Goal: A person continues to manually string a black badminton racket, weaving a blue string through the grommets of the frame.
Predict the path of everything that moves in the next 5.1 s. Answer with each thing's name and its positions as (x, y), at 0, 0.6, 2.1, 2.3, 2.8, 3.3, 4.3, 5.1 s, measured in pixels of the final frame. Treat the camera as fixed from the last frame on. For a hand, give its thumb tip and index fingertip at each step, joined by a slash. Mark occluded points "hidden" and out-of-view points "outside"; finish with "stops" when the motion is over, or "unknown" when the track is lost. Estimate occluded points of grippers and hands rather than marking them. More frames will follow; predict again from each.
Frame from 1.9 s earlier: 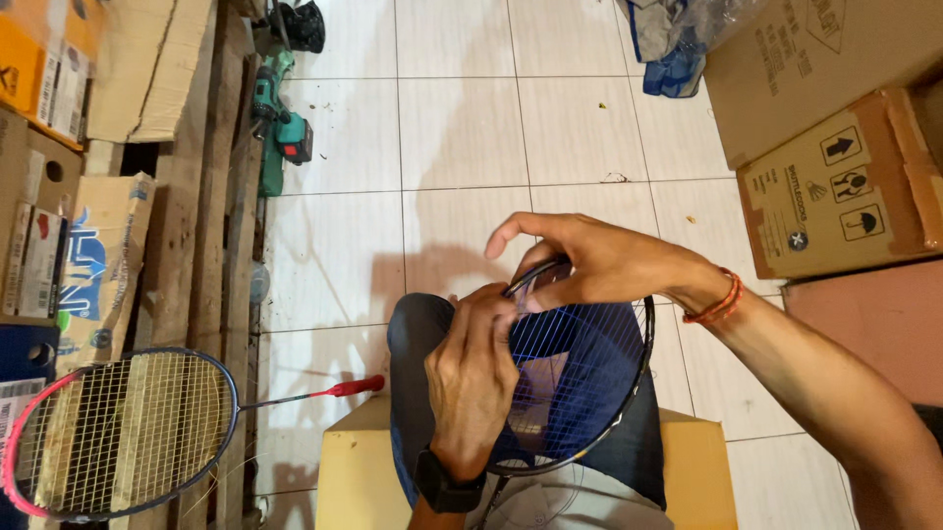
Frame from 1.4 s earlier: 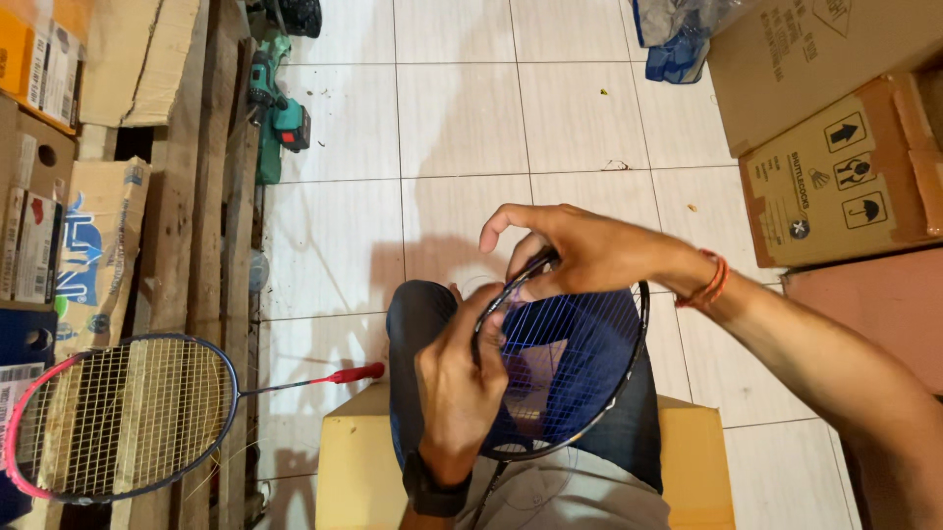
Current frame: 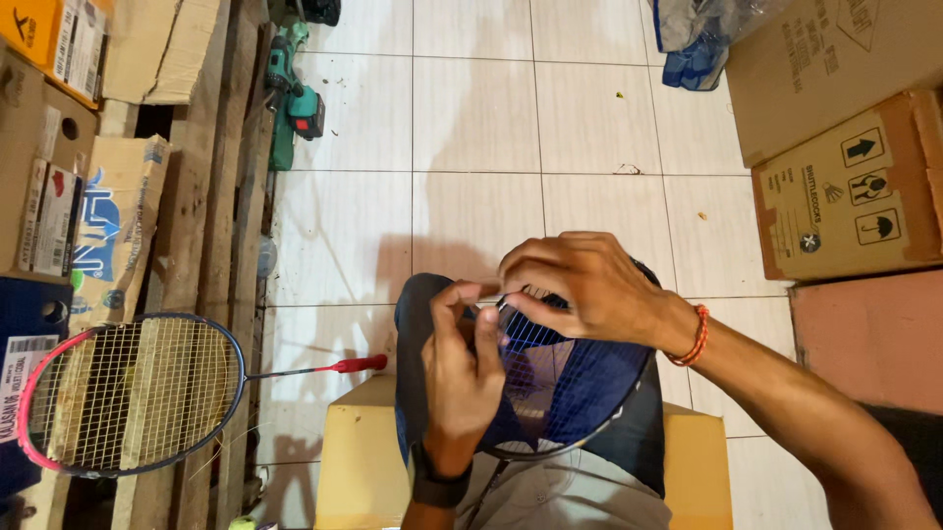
black badminton racket: (567, 361) (558, 316) (575, 326) (557, 312) (377, 347) (392, 346) (411, 391) (376, 381)
blue racket string: (542, 350) (525, 333) (527, 337) (527, 328) (404, 350) (408, 351) (422, 396) (387, 385)
left hand: (487, 319)/(486, 305) (502, 325)/(496, 294) (494, 324)/(478, 304) (493, 321)/(462, 301) (448, 297)/(484, 256) (470, 299)/(501, 240) (515, 348)/(512, 274) (483, 329)/(482, 268)
right hand: (508, 304)/(513, 295) (518, 323)/(536, 325) (501, 320)/(486, 301) (486, 302)/(495, 306) (565, 217)/(556, 223) (546, 266)/(540, 276) (557, 302)/(566, 318) (563, 262)/(555, 241)

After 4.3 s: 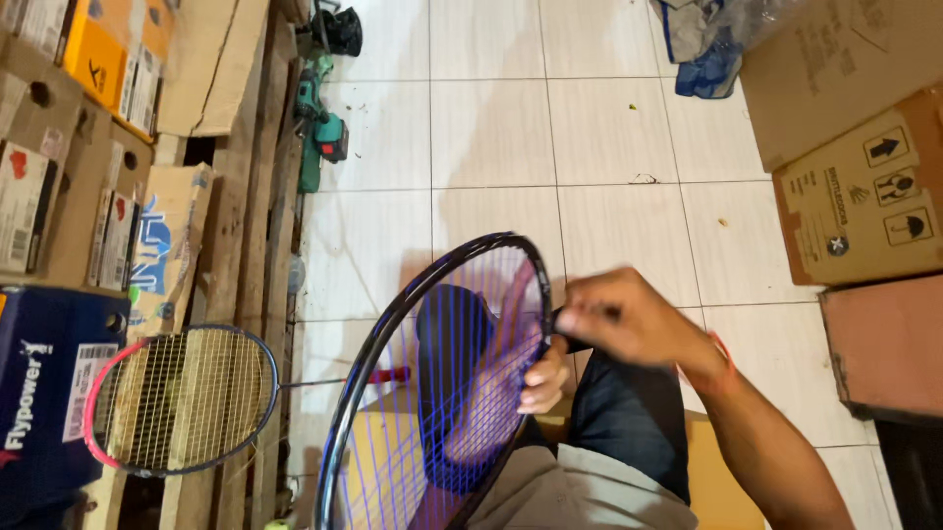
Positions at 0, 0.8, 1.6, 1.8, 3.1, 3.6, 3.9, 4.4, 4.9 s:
black badminton racket: (435, 390) (402, 381) (446, 339) (466, 352) (419, 342) (417, 341) (420, 339) (422, 337) (480, 324)
blue racket string: (445, 395) (413, 385) (456, 344) (472, 353) (437, 347) (437, 346) (439, 343) (440, 341) (492, 329)
left hand: (530, 349)/(527, 281) (501, 331)/(499, 276) (526, 323)/(531, 267) (548, 311)/(548, 371) (545, 319)/(585, 331) (553, 322)/(590, 339) (556, 321)/(597, 343) (557, 320)/(602, 332) (433, 293)/(511, 247)
right hand: (569, 305)/(579, 321) (577, 271)/(569, 252) (582, 296)/(566, 299) (582, 321)/(568, 327) (640, 334)/(613, 293) (598, 313)/(596, 308) (600, 318)/(588, 306) (603, 315)/(602, 301) (599, 320)/(582, 301)

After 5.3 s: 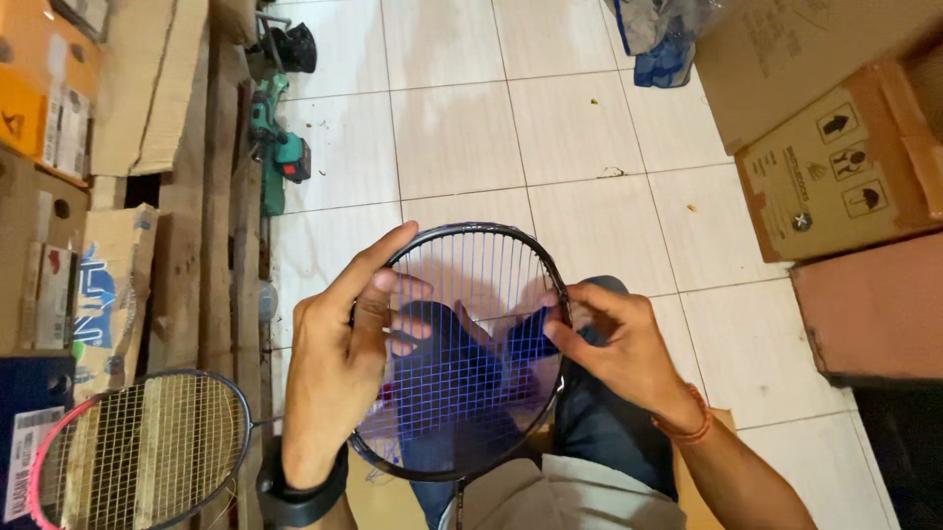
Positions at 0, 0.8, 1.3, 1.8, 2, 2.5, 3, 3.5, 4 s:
black badminton racket: (457, 352) (485, 369) (507, 372) (516, 379) (519, 385) (523, 382) (528, 379) (544, 384) (539, 385)
blue racket string: (466, 353) (493, 360) (514, 361) (519, 362) (523, 365) (527, 363) (532, 358) (541, 362) (535, 369)
left hand: (386, 285)/(414, 237) (406, 299)/(438, 255) (435, 301)/(469, 256) (439, 319)/(485, 261) (446, 317)/(488, 264) (459, 316)/(498, 262) (481, 304)/(496, 282) (475, 322)/(493, 318) (472, 342)/(469, 300)
right hand: (551, 338)/(549, 316) (564, 314)/(564, 269) (574, 299)/(574, 257) (555, 287)/(565, 244) (551, 287)/(558, 251) (538, 290)/(538, 241) (528, 292)/(522, 241) (528, 313)/(502, 249) (523, 309)/(491, 263)

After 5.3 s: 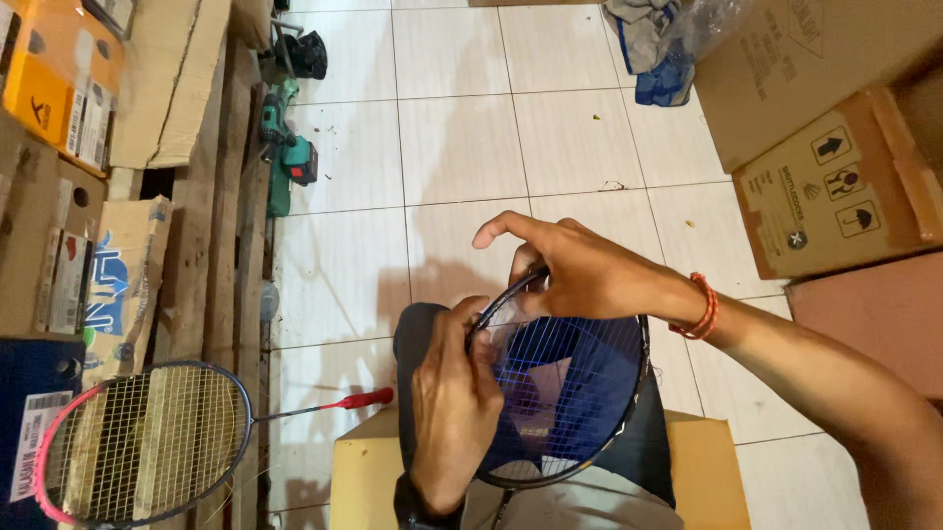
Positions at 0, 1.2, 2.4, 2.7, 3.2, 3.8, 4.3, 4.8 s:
black badminton racket: (557, 374) (533, 377) (538, 362) (536, 361) (533, 361) (532, 372) (540, 367) (542, 363)
blue racket string: (545, 356) (517, 367) (499, 378) (493, 377) (492, 379) (501, 380) (504, 377) (527, 358)
left hand: (483, 343)/(485, 312) (473, 353)/(475, 333) (477, 366)/(477, 337) (476, 369)/(473, 337) (474, 368)/(469, 337) (470, 366)/(466, 334) (462, 350)/(460, 343) (467, 338)/(436, 299)
right hand: (526, 316)/(480, 260) (489, 320)/(495, 313) (502, 363)/(513, 360) (489, 358)/(506, 355) (487, 360)/(498, 359) (470, 370)/(458, 315) (461, 368)/(465, 353) (482, 277)/(483, 290)

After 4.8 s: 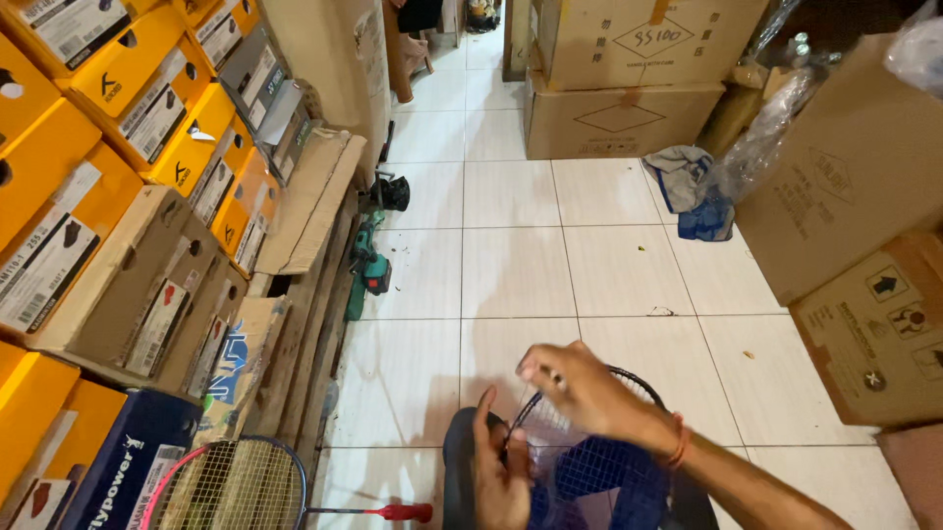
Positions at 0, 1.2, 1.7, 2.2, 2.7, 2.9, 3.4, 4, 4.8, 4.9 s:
black badminton racket: (586, 468) (416, 467) (413, 480) (410, 472) (391, 472) (429, 463) (426, 468) (432, 462) stops
blue racket string: (572, 456) (429, 469) (425, 482) (422, 474) (377, 522) (441, 465) (438, 478) (446, 466) stops
left hand: (518, 435)/(492, 399) (528, 426)/(556, 427) (526, 433)/(556, 439) (519, 425)/(549, 433) (499, 430)/(527, 362) (525, 431)/(550, 366) (535, 423)/(560, 430) (545, 437)/(578, 443) (553, 445)/(581, 454) (553, 443)/(574, 456)
right hand: (534, 378)/(534, 391) (603, 368)/(601, 367) (603, 391)/(603, 383) (601, 391)/(594, 375) (631, 376)/(638, 383) (595, 391)/(577, 377) (587, 414)/(642, 436) (607, 435)/(592, 427) (588, 431)/(578, 416) (579, 437)/(568, 407)

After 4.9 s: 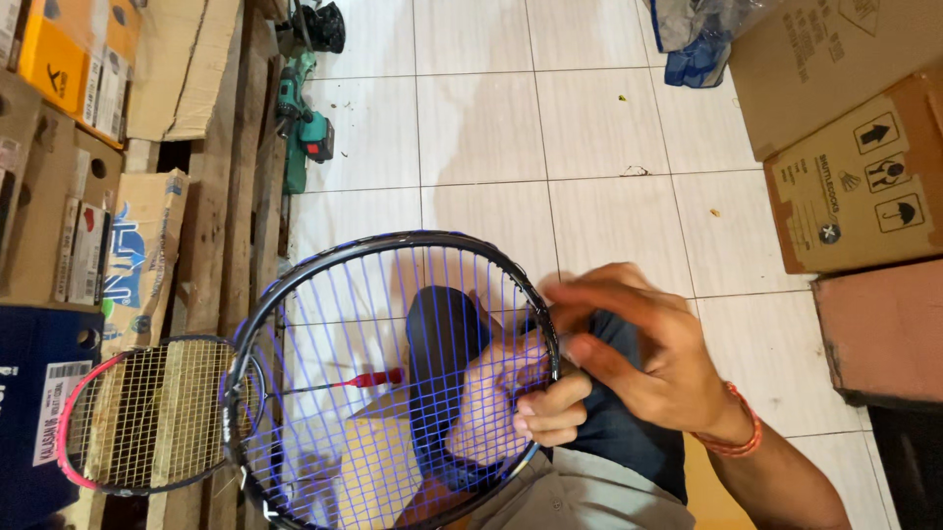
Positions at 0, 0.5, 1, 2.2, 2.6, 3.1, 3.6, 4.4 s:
black badminton racket: (389, 386) (472, 335) (505, 348) (537, 375) (542, 376) (540, 376) (547, 382) (552, 379)
blue racket string: (405, 389) (478, 341) (514, 343) (543, 361) (548, 360) (545, 355) (551, 360) (552, 362)
left hand: (534, 350)/(562, 367) (420, 266)/(438, 205) (462, 270)/(488, 229) (484, 293)/(520, 254) (486, 303)/(532, 254) (515, 291)/(527, 277) (521, 302)/(528, 294) (498, 348)/(503, 311)
right hand: (571, 348)/(556, 311) (586, 335)/(575, 293) (579, 313)/(592, 276) (597, 301)/(616, 251) (586, 293)/(604, 255) (557, 285)/(568, 256) (548, 302)/(550, 271) (551, 306)/(545, 287)

